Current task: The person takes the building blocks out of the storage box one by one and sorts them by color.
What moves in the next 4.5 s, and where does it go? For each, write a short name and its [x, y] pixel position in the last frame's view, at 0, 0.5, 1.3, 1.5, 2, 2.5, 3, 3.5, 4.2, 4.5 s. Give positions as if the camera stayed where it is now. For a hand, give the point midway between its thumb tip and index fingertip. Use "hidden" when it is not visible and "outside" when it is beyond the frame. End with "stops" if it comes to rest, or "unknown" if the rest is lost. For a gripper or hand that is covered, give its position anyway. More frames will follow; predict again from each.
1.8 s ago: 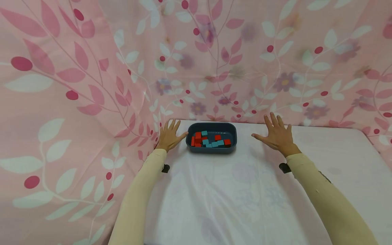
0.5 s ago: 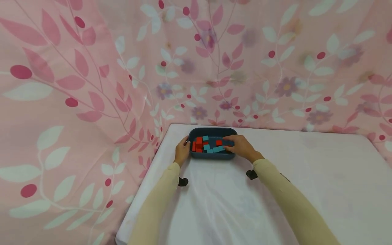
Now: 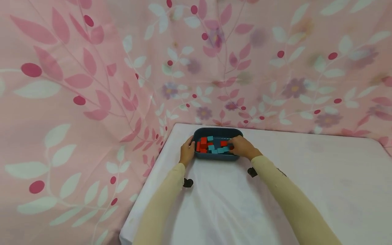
red cube block: [232, 146] [237, 142] [247, 135] [254, 139] [259, 148] [259, 150] stops
right hand: [227, 149] [230, 150] [243, 135] [250, 140] [256, 148] [254, 150] [235, 136] [223, 144] stops

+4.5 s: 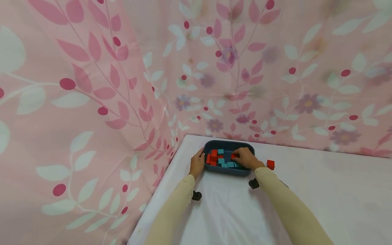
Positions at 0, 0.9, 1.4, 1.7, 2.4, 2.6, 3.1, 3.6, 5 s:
red cube block: [235, 157] [270, 151] [282, 162] [279, 166] stops
right hand: [232, 157] [267, 152] [280, 162] [278, 165] [275, 164] [270, 160] [235, 150] [214, 151] [212, 155]

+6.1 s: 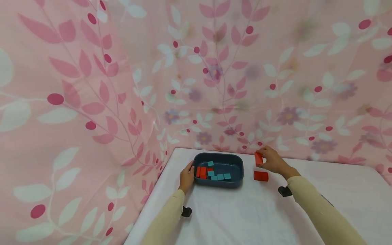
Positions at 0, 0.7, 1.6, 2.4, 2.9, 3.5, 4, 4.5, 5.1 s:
thick red rectangular block: [258, 159] [273, 173] [271, 176] stops
thin red rectangular block: [198, 171] [198, 171] [198, 171] [198, 171] [198, 171] [198, 171] [198, 172] [203, 168] [230, 159]
right hand: [256, 160] [272, 175] [269, 179] [244, 162] [213, 165] [195, 172] [195, 175] [199, 168] [226, 160]

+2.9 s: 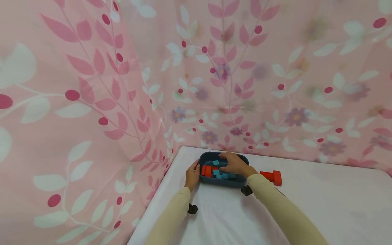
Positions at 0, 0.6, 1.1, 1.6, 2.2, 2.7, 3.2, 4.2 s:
thin red rectangular block: [204, 171] [204, 171] [203, 170] [208, 167] [235, 158] [269, 162] [284, 172] [283, 180]
right hand: [219, 164] [201, 171] [200, 173] [205, 166] [231, 159] [266, 163] [281, 173] [281, 181]

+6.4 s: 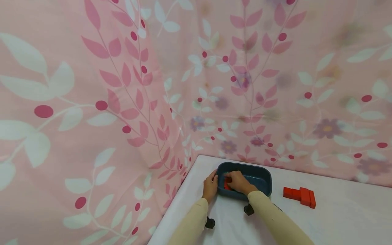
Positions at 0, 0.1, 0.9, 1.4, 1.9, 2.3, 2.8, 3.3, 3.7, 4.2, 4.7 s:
flat red rectangular block: [227, 184] [228, 183] [229, 183] [226, 181] [227, 177] [244, 171] [283, 175] [314, 186] [323, 198] [318, 200] [318, 201]
right hand: [225, 181] [225, 182] [228, 185] [225, 184] [226, 178] [244, 173] [284, 177] [315, 190] [323, 201] [319, 202] [317, 201]

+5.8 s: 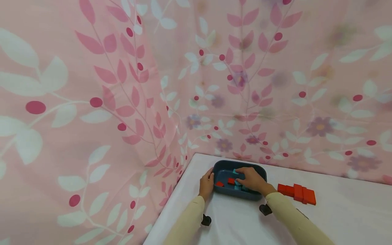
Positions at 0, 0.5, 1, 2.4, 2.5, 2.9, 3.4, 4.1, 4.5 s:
small red block: [231, 181] [231, 180] [231, 180] [289, 176] [295, 178] [316, 187] [320, 198] [319, 199] [321, 203]
right hand: [235, 177] [227, 181] [228, 182] [285, 179] [292, 181] [312, 191] [317, 200] [317, 202] [305, 186]

